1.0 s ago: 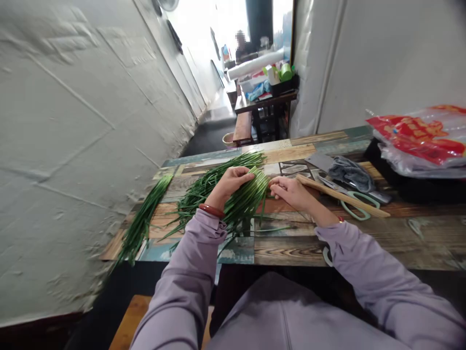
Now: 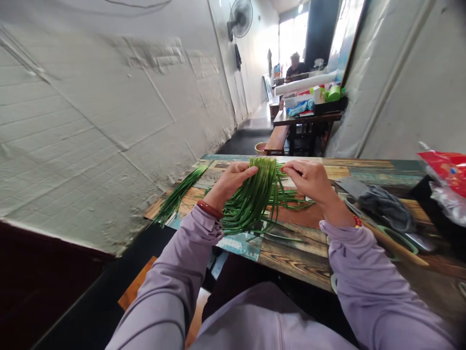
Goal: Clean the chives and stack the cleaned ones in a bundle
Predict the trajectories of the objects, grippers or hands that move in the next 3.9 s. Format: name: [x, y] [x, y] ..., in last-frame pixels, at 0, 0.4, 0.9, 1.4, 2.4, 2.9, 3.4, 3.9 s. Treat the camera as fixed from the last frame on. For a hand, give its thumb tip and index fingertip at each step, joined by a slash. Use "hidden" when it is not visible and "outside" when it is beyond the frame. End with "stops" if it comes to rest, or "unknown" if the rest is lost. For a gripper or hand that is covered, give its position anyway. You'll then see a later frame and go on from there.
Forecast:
left hand: [261, 170]/[260, 178] [258, 155]/[259, 148] [271, 154]/[275, 149] unknown

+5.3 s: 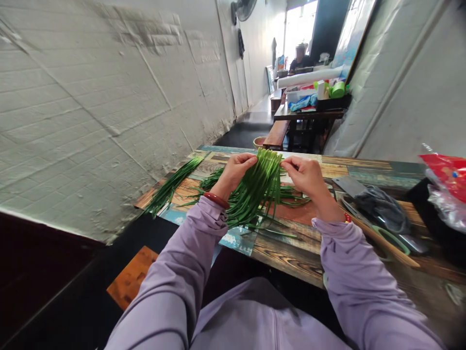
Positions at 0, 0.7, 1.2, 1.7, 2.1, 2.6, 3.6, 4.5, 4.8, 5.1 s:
bunch of chives on a skewer: [256, 188] [251, 185] [242, 184] [246, 202] [233, 199] [236, 200] [249, 206] [253, 201] stops
left hand: [260, 159]/[260, 162] [264, 167]/[264, 165] [258, 174]/[260, 170] [270, 187]/[268, 171] [265, 197]/[267, 177] [268, 201]/[274, 188] [265, 175]/[268, 171] [267, 171]/[267, 173] [268, 173]/[265, 176] [272, 169]/[274, 169]
right hand: [283, 164]/[280, 168] [279, 165]/[276, 167] [273, 165]/[271, 166] [279, 175]/[278, 181] [282, 177]/[281, 185] [287, 185]/[287, 195] [291, 193]/[291, 201] [285, 187]/[282, 193] stops

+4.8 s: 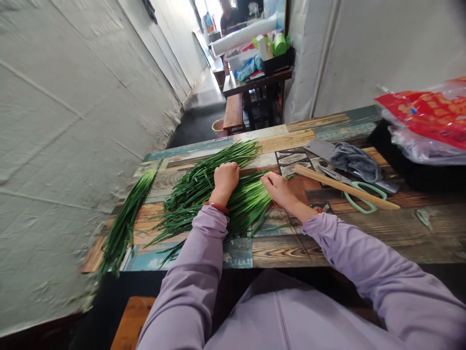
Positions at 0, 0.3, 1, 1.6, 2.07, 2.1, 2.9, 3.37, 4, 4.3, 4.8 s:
bunch of chives on a skewer: [233, 206] [235, 206] [236, 214] [214, 209] [216, 205] [217, 205] [215, 210] stops
single chive stalk: hidden hidden [228, 184] [228, 192] [229, 192] [229, 192] [231, 189] [229, 190] [227, 189] [223, 190] [220, 189]
left hand: [239, 168]/[238, 171] [242, 161]/[244, 159] [253, 177]/[257, 173] [255, 180]/[259, 181] [255, 180]/[258, 185] [256, 181]/[259, 185] [258, 184]/[261, 185] [257, 184]/[260, 184] [251, 179]/[255, 181] [247, 178]/[251, 178] [244, 175]/[246, 178]
right hand: [262, 177]/[261, 183] [262, 177]/[260, 183] [264, 178]/[261, 181] [264, 180]/[263, 183] [267, 175]/[264, 175] [266, 176]/[264, 175] [274, 167]/[276, 172] [262, 179]/[264, 181] [280, 167]/[279, 171] [281, 166]/[283, 171] [288, 159]/[288, 165]

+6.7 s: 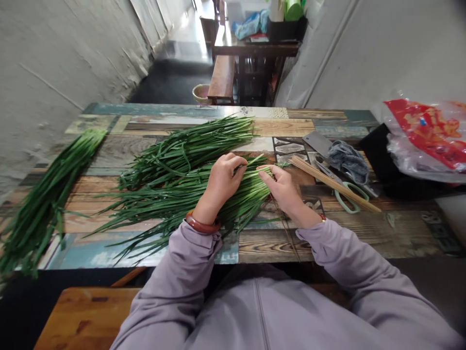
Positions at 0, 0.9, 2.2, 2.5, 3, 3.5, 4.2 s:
left hand: [245, 166]/[248, 168] [249, 168]/[254, 172] [250, 169]/[254, 172] stops

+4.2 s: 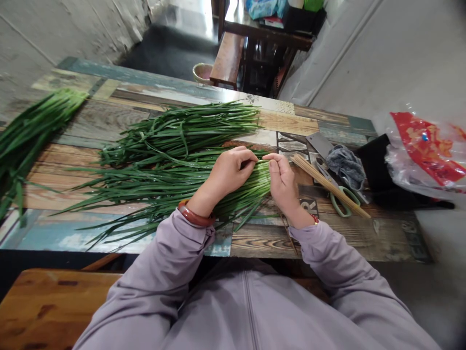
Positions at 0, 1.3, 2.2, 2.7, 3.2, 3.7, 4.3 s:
bunch of chives on a skewer: [198, 187] [193, 183] [193, 185] [214, 188] [223, 183] stops
left hand: [253, 163]/[258, 167] [248, 162]/[251, 166] [248, 163]/[252, 168] [239, 141]/[242, 141] [238, 134]/[239, 130] stops
right hand: [271, 160]/[264, 160] [272, 156]/[267, 171] [264, 158]/[264, 170] [266, 155]/[260, 166] [261, 154]/[256, 166] stops

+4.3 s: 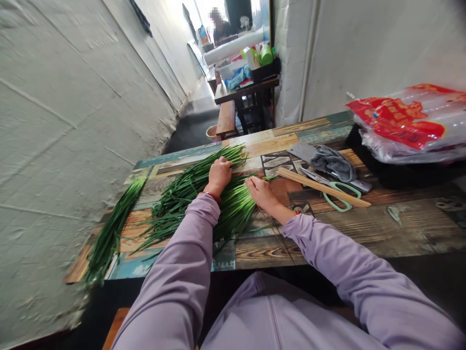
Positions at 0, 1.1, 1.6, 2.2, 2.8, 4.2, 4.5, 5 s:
bunch of chives on a skewer: [224, 210] [218, 216] [206, 217] stops
single chive stalk: [208, 177] [206, 192] [209, 197] [212, 198] [212, 198] [211, 200] [211, 201] hidden
left hand: [230, 169]/[233, 166] [235, 182]/[238, 177] [240, 186]/[244, 187] [240, 187]/[244, 188] [240, 186]/[244, 188] [240, 186]/[242, 192] stops
right hand: [247, 180]/[247, 189] [247, 181]/[245, 187] [247, 183]/[247, 189] [249, 183]/[248, 188] [249, 183]/[248, 187] [248, 183]/[256, 193] [248, 184]/[257, 193] [248, 182]/[248, 183]

